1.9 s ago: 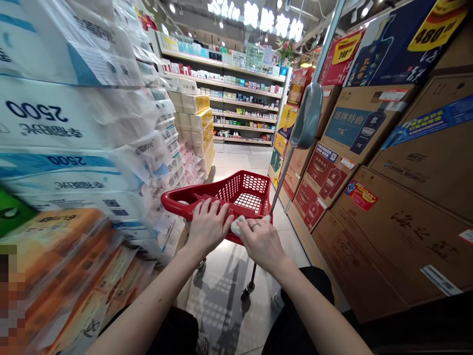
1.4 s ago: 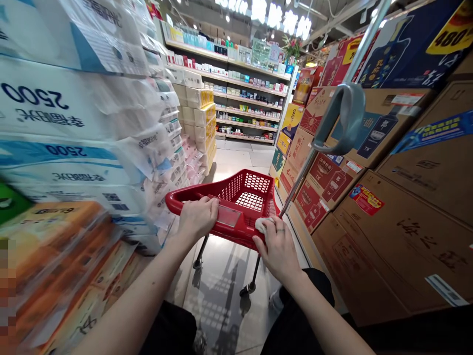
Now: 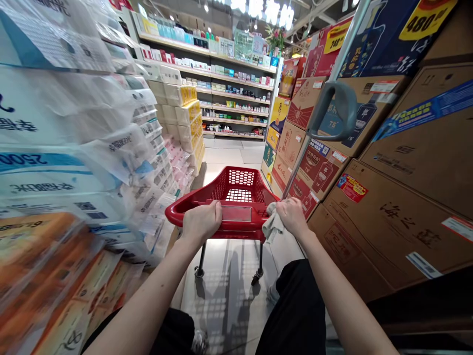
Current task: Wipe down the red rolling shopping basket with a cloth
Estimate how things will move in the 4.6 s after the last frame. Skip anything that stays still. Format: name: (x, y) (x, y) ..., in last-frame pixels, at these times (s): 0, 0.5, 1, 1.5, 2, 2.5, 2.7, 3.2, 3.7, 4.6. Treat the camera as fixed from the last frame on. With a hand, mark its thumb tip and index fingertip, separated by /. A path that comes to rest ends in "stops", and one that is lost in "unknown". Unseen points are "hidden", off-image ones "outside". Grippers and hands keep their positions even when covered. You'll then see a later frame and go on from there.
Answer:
red rolling shopping basket: (233, 200) (232, 199) (230, 199) (227, 197) (228, 198) (230, 201) (226, 202) (220, 205) (210, 207) (213, 205)
pale gray cloth: (271, 222) (265, 211) (256, 205) (251, 215) (246, 224) (222, 214) (230, 234) (209, 243) (210, 246) (217, 223)
left hand: (220, 205)/(215, 210) (221, 203)/(216, 211) (215, 206)/(211, 208) (214, 207)/(209, 218) (214, 215)/(207, 226) (203, 212)/(200, 222) (204, 214)/(200, 222) (200, 217)/(198, 221) (200, 224)/(198, 212) (223, 242)/(209, 231)
right hand: (278, 203)/(276, 214) (270, 208)/(267, 210) (259, 215)/(254, 202) (226, 203)/(227, 203) (225, 198)/(229, 207) (219, 228)/(219, 206) (222, 218)/(224, 211) (207, 230)/(209, 217) (209, 219)/(212, 212) (231, 205)/(235, 214)

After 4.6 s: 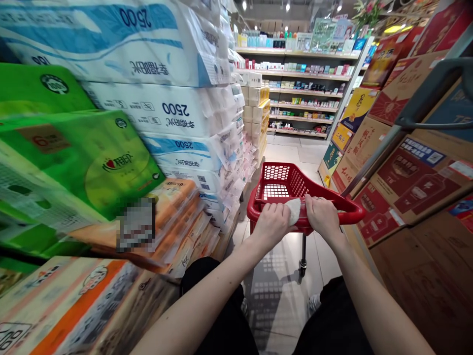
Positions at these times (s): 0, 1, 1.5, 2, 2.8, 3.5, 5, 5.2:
pale gray cloth: (293, 210) (277, 225) (286, 228) (290, 233) (283, 211) (299, 220) (283, 220) (290, 222)
left hand: (298, 229)/(285, 216) (274, 228)/(280, 219) (285, 219)/(291, 221) (293, 214)/(289, 226) (276, 215)/(281, 206) (305, 230)/(300, 217) (283, 208)/(284, 216) (290, 207)/(289, 217)
right hand: (307, 197)/(307, 206) (321, 200)/(317, 210) (330, 199)/(326, 212) (315, 200)/(315, 215) (318, 191)/(317, 206) (314, 191)/(313, 205) (325, 197)/(322, 210) (329, 196)/(325, 209)

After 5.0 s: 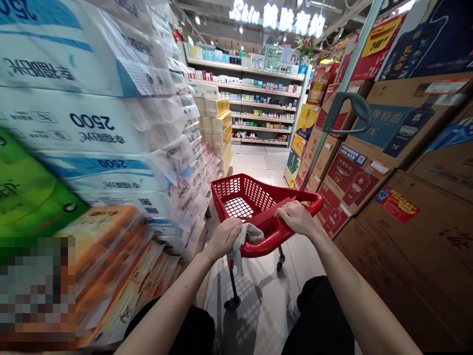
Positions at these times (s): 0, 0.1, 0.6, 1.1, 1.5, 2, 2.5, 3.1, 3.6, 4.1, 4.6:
red rolling shopping basket: (249, 209) (251, 209) (257, 217) (256, 218) (258, 218) (256, 222) (252, 223) (249, 222) (249, 219) (251, 224) (258, 223)
pale gray cloth: (242, 240) (249, 241) (263, 230) (275, 233) (286, 216) (284, 226) (268, 252) (250, 253) (254, 254) (269, 254) (252, 241)
left hand: (241, 227)/(244, 235) (248, 225)/(249, 235) (253, 212)/(255, 215) (277, 231)/(278, 216) (289, 216)/(285, 210) (284, 225)/(279, 227) (261, 253)/(269, 245) (247, 257)/(255, 241) (250, 261)/(256, 242) (268, 255)/(273, 238) (250, 238)/(256, 230)
right hand: (280, 208)/(281, 221) (285, 206)/(284, 219) (293, 208)/(296, 220) (293, 207)/(297, 221) (295, 207)/(298, 222) (298, 207)/(299, 220) (298, 207)/(297, 218) (294, 209)/(294, 222) (295, 209)/(295, 221) (278, 237)/(288, 251) (288, 242)/(299, 257)

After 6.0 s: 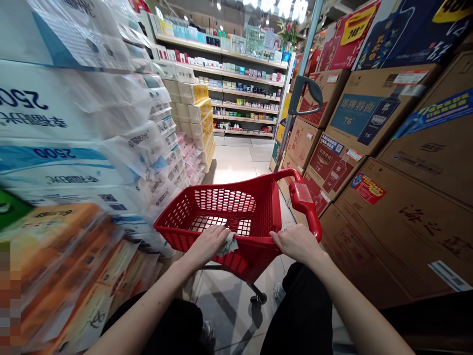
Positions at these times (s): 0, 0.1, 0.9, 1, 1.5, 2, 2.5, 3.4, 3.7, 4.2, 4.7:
pale gray cloth: (228, 244) (235, 245) (233, 242) (219, 241) (239, 246) (230, 243) (188, 251) (175, 258) (192, 254) (205, 256) (221, 252)
left hand: (226, 239)/(231, 235) (234, 241)/(240, 235) (229, 239)/(236, 233) (214, 238)/(221, 231) (236, 240)/(240, 235) (226, 239)/(230, 235) (183, 249)/(189, 242) (172, 258)/(180, 249) (188, 254)/(194, 248) (198, 257)/(203, 249) (217, 251)/(219, 247)
right hand: (274, 234)/(286, 244) (274, 234)/(285, 243) (278, 232)/(289, 240) (279, 231)/(290, 239) (279, 227)/(287, 236) (252, 225)/(259, 232) (259, 226)/(266, 233) (260, 224)/(268, 232) (255, 222)/(264, 228) stops

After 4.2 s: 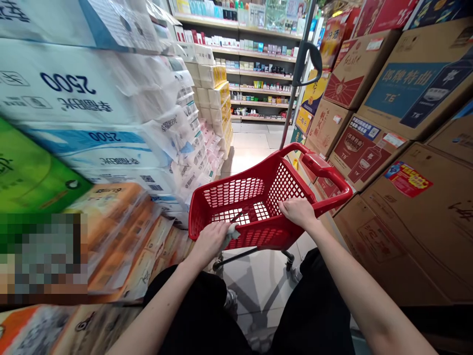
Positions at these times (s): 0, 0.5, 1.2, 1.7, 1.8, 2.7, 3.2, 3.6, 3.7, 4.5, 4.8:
red rolling shopping basket: (250, 210) (251, 209) (254, 209) (253, 211) (253, 211) (248, 208) (245, 208) (244, 209) (244, 209) (238, 206) (237, 204)
pale gray cloth: (231, 234) (246, 231) (231, 236) (266, 224) (264, 219) (301, 193) (281, 210) (306, 190) (301, 190) (285, 172) (276, 166)
left hand: (225, 234)/(230, 227) (242, 230)/(244, 227) (227, 235)/(229, 228) (264, 216)/(265, 214) (258, 209)/(259, 207) (266, 223)/(262, 221) (261, 224)/(256, 225) (272, 222)/(269, 218) (275, 219)/(271, 222) (264, 218)/(261, 222) (263, 218)/(259, 222)
right hand: (282, 203)/(289, 211) (282, 204)/(290, 212) (283, 204)/(290, 211) (284, 203)/(291, 210) (284, 203)/(290, 210) (306, 206)/(299, 196) (290, 215)/(282, 205) (314, 192)/(311, 183) (306, 191)/(306, 187) (292, 177)/(287, 167) (283, 171)/(276, 159)

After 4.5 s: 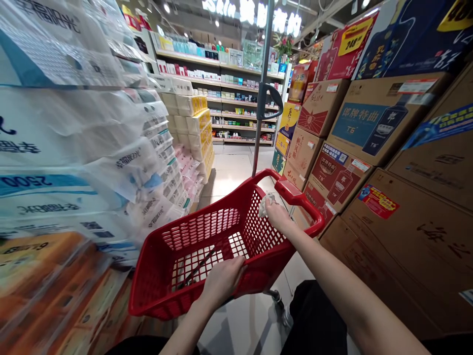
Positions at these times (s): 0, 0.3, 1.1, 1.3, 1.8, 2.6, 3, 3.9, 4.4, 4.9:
red rolling shopping basket: (213, 252) (211, 250) (218, 247) (215, 246) (216, 246) (216, 246) (216, 245) (220, 241) stops
pale gray cloth: (266, 204) (257, 197) (295, 220) (285, 238) (284, 236) (308, 204) (302, 228) (273, 242) (260, 249) (275, 241)
left hand: (244, 266)/(240, 270) (243, 265)/(239, 269) (244, 258)/(240, 260) (244, 256)/(241, 257) (246, 254)/(242, 256) (245, 253)/(243, 253) (246, 249)/(243, 252) (234, 257)/(245, 241) (236, 256)/(249, 236) (237, 257)/(242, 243)
right hand: (273, 210)/(268, 198) (264, 203)/(257, 190) (303, 226)/(292, 222) (291, 239)/(283, 227) (293, 245)/(283, 232) (314, 213)/(307, 202) (301, 239)/(298, 226) unknown

